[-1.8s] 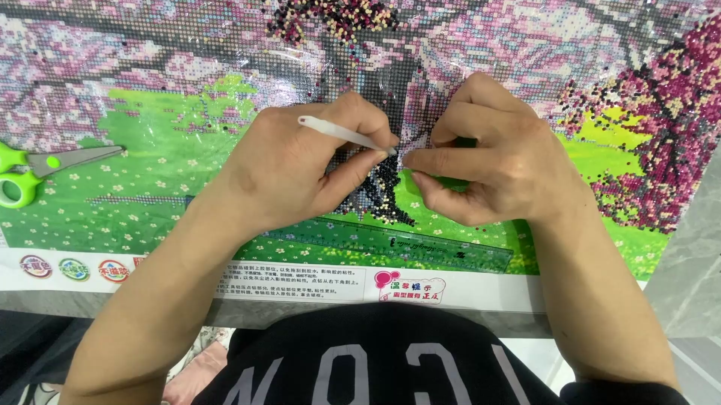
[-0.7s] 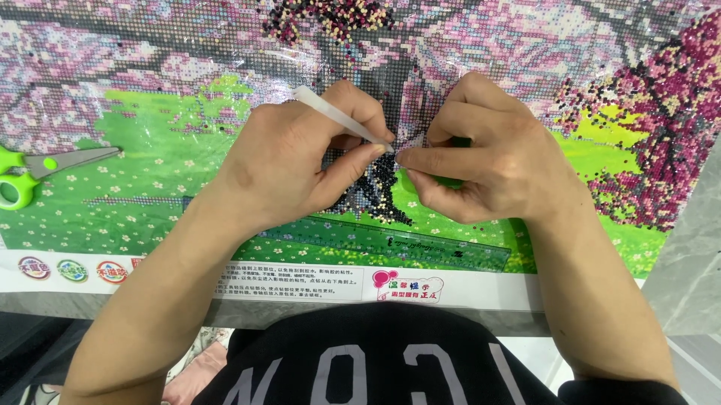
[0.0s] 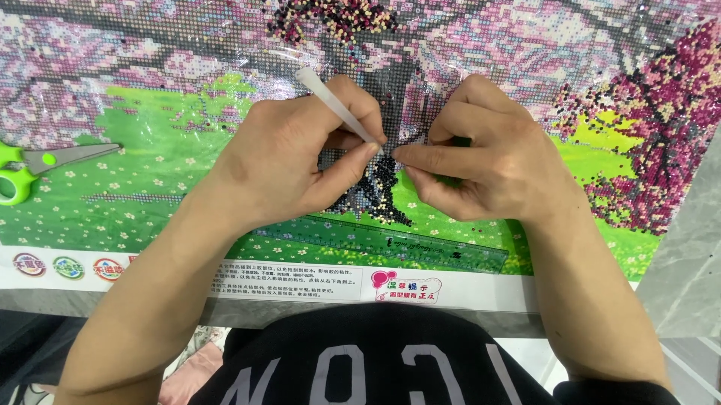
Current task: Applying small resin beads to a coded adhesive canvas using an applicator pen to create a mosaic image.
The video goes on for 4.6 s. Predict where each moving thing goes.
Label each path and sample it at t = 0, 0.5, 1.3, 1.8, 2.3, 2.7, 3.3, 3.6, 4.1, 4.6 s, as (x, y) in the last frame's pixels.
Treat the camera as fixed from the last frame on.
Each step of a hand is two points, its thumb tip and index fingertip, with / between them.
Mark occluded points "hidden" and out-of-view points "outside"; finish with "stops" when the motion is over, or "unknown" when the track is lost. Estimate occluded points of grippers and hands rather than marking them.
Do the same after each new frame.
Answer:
translucent white applicator pen: (340, 109) (346, 116) (303, 118) (272, 115) (341, 132) (346, 142) (347, 142) (346, 133) (323, 104) (358, 134)
left hand: (369, 149)/(374, 130) (374, 153)/(375, 133) (371, 142)/(366, 127) (365, 155)/(344, 131) (371, 142)/(368, 142) (380, 147)/(373, 142) (385, 144)/(378, 140) (388, 143)/(381, 140) (378, 138)/(375, 128) (395, 141)/(382, 137)
right hand: (402, 169)/(397, 157) (401, 167)/(402, 160) (451, 147)/(457, 125) (455, 158)/(464, 147) (401, 174)/(404, 161) (402, 173)/(401, 158) stops

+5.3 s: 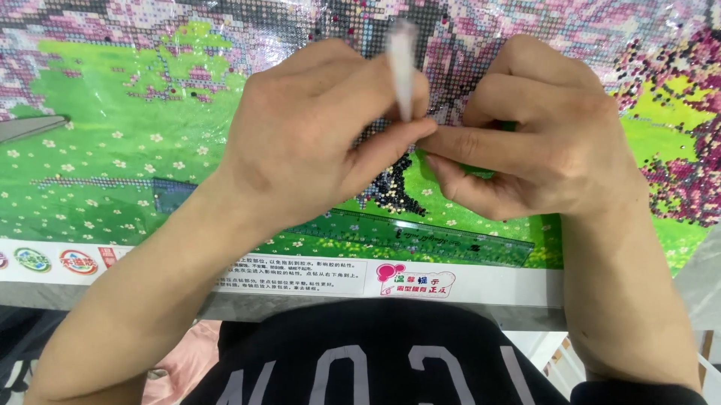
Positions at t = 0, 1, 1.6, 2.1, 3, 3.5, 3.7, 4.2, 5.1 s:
translucent white applicator pen: (403, 79) (346, 61) (335, 61) (322, 55) (209, 186) (200, 179) (200, 178) (189, 162) (265, 80)
tiny black resin bead: hidden hidden hidden hidden (416, 126) (417, 130) (416, 130) (397, 118) hidden
left hand: (433, 115)/(407, 113) (415, 101)/(384, 103) (412, 110)/(382, 105) (411, 113)/(385, 112) (365, 177)/(351, 155) (364, 171)/(345, 152) (367, 171)/(342, 151) (364, 139)/(321, 127) (408, 142)/(376, 134)
right hand: (420, 149)/(426, 141) (422, 150)/(415, 133) (418, 155)/(415, 139) (453, 140)/(453, 122) (545, 190)/(425, 109) (536, 192)/(427, 114) (527, 192)/(424, 113) (499, 214)/(415, 103) (593, 152)/(574, 66)

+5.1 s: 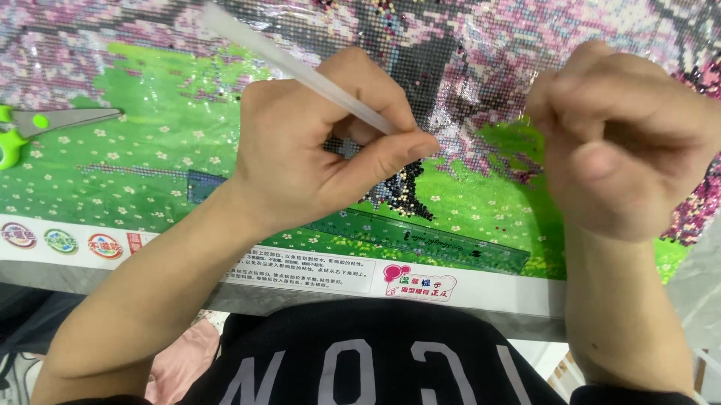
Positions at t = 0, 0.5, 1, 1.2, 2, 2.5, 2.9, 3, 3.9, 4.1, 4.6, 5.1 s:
translucent white applicator pen: (321, 85) (373, 100) (383, 124) (390, 135) (366, 83) (369, 90) (371, 89) (370, 90) (353, 88) (354, 89) (361, 75) (380, 89)
left hand: (434, 143)/(407, 136) (437, 129)/(416, 128) (440, 127)/(418, 131) (437, 131)/(413, 139) (430, 116)/(404, 125) (429, 120)/(408, 127) (428, 118)/(408, 129) (433, 121)/(409, 128) (438, 126)/(422, 129) (442, 133)/(418, 136) (430, 108)/(408, 117) (426, 125)/(412, 129)
right hand: (585, 161)/(570, 92) (454, 157)/(443, 152) (450, 152)/(443, 152) (448, 150)/(444, 153) (437, 153)/(423, 146) (438, 153)/(433, 148) (446, 156)/(434, 149) (442, 155)/(438, 150) (432, 153)/(443, 126) (434, 157)/(440, 136) (438, 153)/(437, 147) (436, 158)/(436, 150)

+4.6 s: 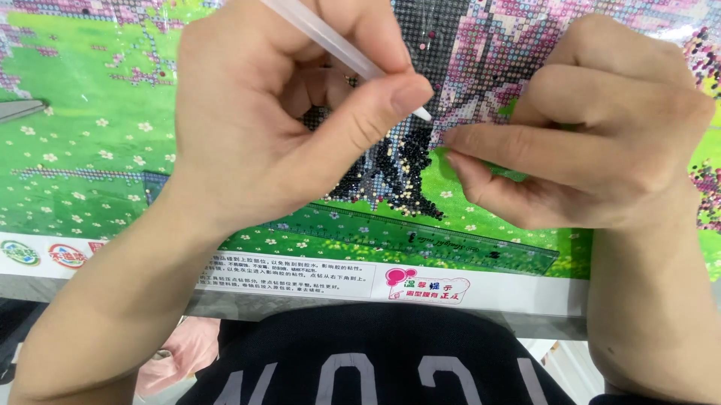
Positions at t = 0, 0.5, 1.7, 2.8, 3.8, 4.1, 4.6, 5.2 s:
translucent white applicator pen: (336, 45) (366, 62) (332, 32) (321, 24) (131, 174) (146, 166) (181, 175) (343, 87)
tiny black resin bead: hidden hidden hidden hidden (442, 111) (430, 119) (432, 150) hidden
left hand: (436, 89)/(405, 103) (432, 111)/(411, 119) (419, 77)/(380, 97) (366, 15)/(342, 30) (349, 185)/(358, 151) (364, 168)/(363, 149) (377, 194)/(367, 158) (450, 126)/(405, 122)
right hand: (448, 145)/(447, 136) (445, 152)/(445, 139) (442, 150)/(437, 136) (379, 200)/(376, 114) outside/(457, 84) outside/(458, 86) outside/(459, 66) (501, 161)/(477, 143)

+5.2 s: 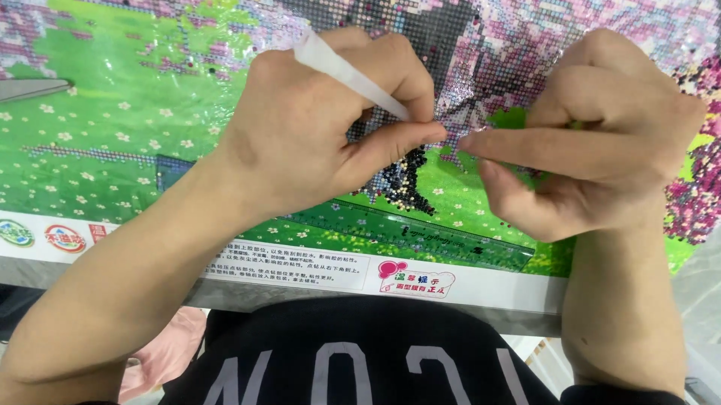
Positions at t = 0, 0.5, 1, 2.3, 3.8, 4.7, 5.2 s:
translucent white applicator pen: (360, 83) (374, 91) (385, 91) (381, 74) (377, 73) stops
left hand: (449, 122)/(412, 115) (440, 123)/(417, 112) (446, 121)/(420, 119) (448, 113)/(416, 116) (451, 109)/(414, 114) (443, 102)/(416, 115) (435, 104)/(404, 120)
right hand: (489, 156)/(469, 142) (468, 145)/(452, 143) (449, 148)/(438, 135) (445, 147)/(439, 144) (444, 153)/(437, 146) (447, 152)/(437, 139) (444, 149)/(435, 140)

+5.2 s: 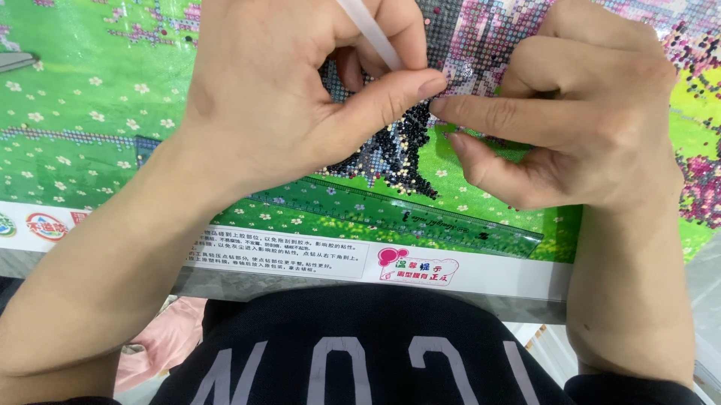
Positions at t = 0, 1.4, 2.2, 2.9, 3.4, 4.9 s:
translucent white applicator pen: (372, 33) (376, 42) (240, 36) outside outside (320, 3)
left hand: (441, 71)/(406, 90) (427, 90)/(395, 108) (432, 99)/(407, 81) (404, 31)/(383, 39) outside (398, 57)/(375, 61)
right hand: (449, 125)/(439, 115) (439, 138)/(428, 112) (459, 107)/outside (615, 19)/outside (678, 14)/outside (404, 210)/(383, 188)

